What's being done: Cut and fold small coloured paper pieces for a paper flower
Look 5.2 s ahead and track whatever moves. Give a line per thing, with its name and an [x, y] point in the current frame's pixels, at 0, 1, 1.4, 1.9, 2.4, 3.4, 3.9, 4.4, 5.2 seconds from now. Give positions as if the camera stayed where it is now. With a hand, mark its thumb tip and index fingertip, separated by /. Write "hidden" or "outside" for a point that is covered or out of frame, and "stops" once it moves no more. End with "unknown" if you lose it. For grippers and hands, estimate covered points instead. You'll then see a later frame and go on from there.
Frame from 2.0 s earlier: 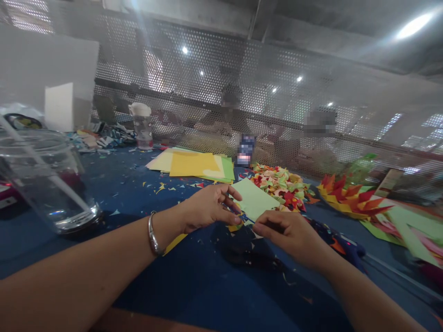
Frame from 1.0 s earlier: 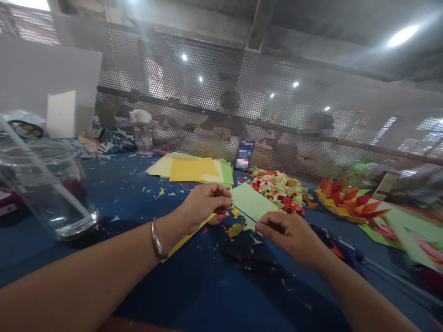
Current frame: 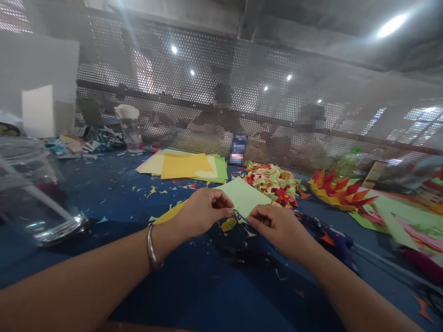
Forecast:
small yellow paper flower piece: [228, 224] [232, 218] [237, 208] [237, 208] [239, 212] [239, 213] [236, 213] [231, 230] [236, 222]
left hand: [235, 213]/[232, 211] [230, 214]/[232, 212] [239, 208]/[237, 201] [238, 206]/[238, 202] [239, 208]/[241, 208] [233, 211]/[236, 212] [237, 209]/[237, 203] [233, 224]/[237, 220] [238, 205]/[237, 198]
right hand: [250, 219]/[250, 227] [242, 214]/[243, 222] [247, 209]/[246, 214] [245, 210]/[244, 215] [246, 210]/[245, 218] [245, 216]/[241, 219] [243, 218]/[239, 219] [240, 231]/[231, 225] [239, 225]/[237, 222]

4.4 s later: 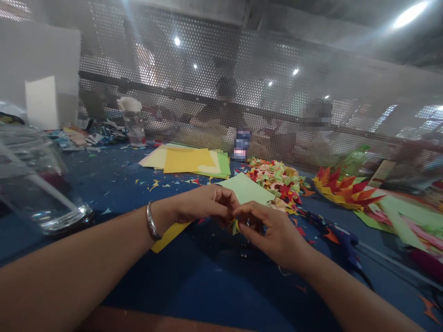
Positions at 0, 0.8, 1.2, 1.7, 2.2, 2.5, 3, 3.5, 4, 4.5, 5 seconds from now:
small yellow paper flower piece: [235, 225] [239, 217] [245, 212] [244, 213] [242, 212] [245, 212] [244, 213] [242, 212] [242, 214] [242, 216] [241, 212]
left hand: [237, 219]/[241, 215] [241, 201]/[241, 194] [243, 212]/[238, 200] [242, 211]/[239, 202] [234, 207]/[238, 207] [243, 216]/[241, 212] [238, 214]/[240, 213] [237, 214]/[238, 214] [237, 216]/[237, 216] [235, 216]/[236, 217] [237, 212]/[236, 211]
right hand: [244, 226]/[234, 220] [243, 220]/[241, 218] [247, 213]/[246, 211] [246, 214]/[245, 213] [245, 215]/[245, 214] [246, 213]/[246, 214] [246, 213]/[245, 213] [246, 215]/[244, 215] [249, 218]/[245, 220] [251, 220]/[245, 221] [249, 215]/[243, 212]

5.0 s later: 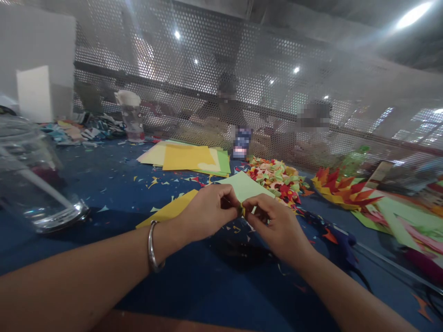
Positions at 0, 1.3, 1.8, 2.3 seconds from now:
right hand: [250, 214]/[245, 211] [249, 211]/[244, 212] [254, 212]/[248, 215] [331, 242]/[341, 243]

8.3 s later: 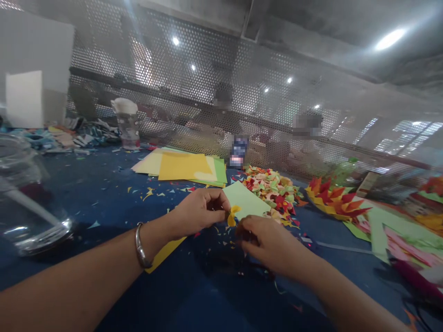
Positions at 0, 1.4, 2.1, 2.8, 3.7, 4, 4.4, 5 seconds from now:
small yellow paper flower piece: [233, 215] [241, 238] [242, 228] [243, 226] [241, 219] [241, 217] [241, 218] [237, 211]
left hand: [230, 217]/[229, 212] [243, 242]/[239, 231] [240, 233]/[237, 224] [238, 229]/[236, 221] [231, 224]/[234, 224] [230, 222]/[233, 222] [229, 220]/[233, 222] [228, 214]/[229, 213]
right hand: [243, 243]/[238, 241] [246, 230]/[245, 231] [247, 225]/[242, 216] [248, 224]/[243, 219] [248, 222]/[247, 221] [249, 222]/[247, 223] [248, 222]/[247, 225] [249, 219]/[248, 213]

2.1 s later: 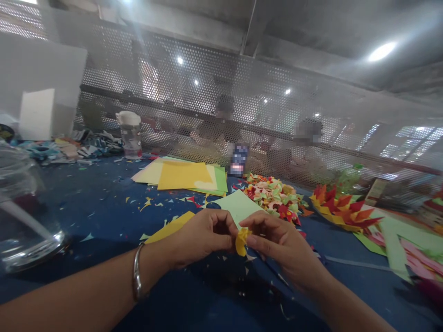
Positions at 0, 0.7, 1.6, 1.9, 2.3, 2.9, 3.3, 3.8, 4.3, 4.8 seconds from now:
small yellow paper flower piece: [242, 241] [243, 239] [241, 231] [241, 229] [241, 230] [237, 222] [239, 222] [239, 222] [241, 221] [243, 226]
left hand: [240, 247]/[237, 236] [238, 242]/[235, 234] [231, 237]/[234, 237] [230, 234]/[233, 235] [229, 232]/[232, 234] [227, 226]/[228, 224] [229, 229]/[230, 227] [234, 233]/[231, 226] [232, 224]/[233, 221] [232, 229]/[236, 227]
right hand: [247, 238]/[242, 228] [248, 236]/[243, 231] [249, 234]/[247, 233] [249, 234]/[248, 236] [248, 235]/[247, 237] [249, 231]/[248, 224] [249, 230]/[247, 235] [249, 232]/[248, 239] [250, 229]/[250, 233] [248, 231]/[248, 231]

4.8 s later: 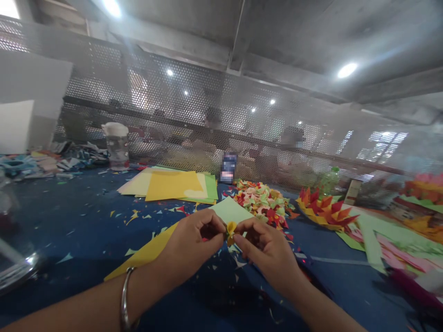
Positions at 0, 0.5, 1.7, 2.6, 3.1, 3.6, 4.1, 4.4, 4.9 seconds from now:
small yellow paper flower piece: [230, 232] [232, 233] [228, 225] [272, 194] hidden hidden hidden hidden hidden
yellow paper sheet: [147, 253] [147, 253] [147, 253] [147, 253] [149, 266] [180, 233] [181, 210] [191, 219] [181, 217]
black thread snips: [238, 302] [238, 302] [238, 302] [238, 302] [238, 302] [238, 302] [231, 304] [235, 313] [247, 288]
left hand: [220, 237]/[223, 235] [219, 237]/[224, 237] [218, 229]/[219, 228] [203, 205]/[201, 206] [189, 247]/[188, 219] [176, 243]/[189, 225] [183, 209]/[185, 211] [185, 220]/[189, 224] [201, 258]/[201, 251]
right hand: [235, 237]/[235, 237] [236, 235]/[237, 238] [233, 235]/[234, 238] [272, 191]/[273, 195] [253, 219]/[254, 226] [246, 249]/[246, 257] [239, 303]/[241, 296] [243, 307]/[244, 304] [243, 295]/[243, 294]

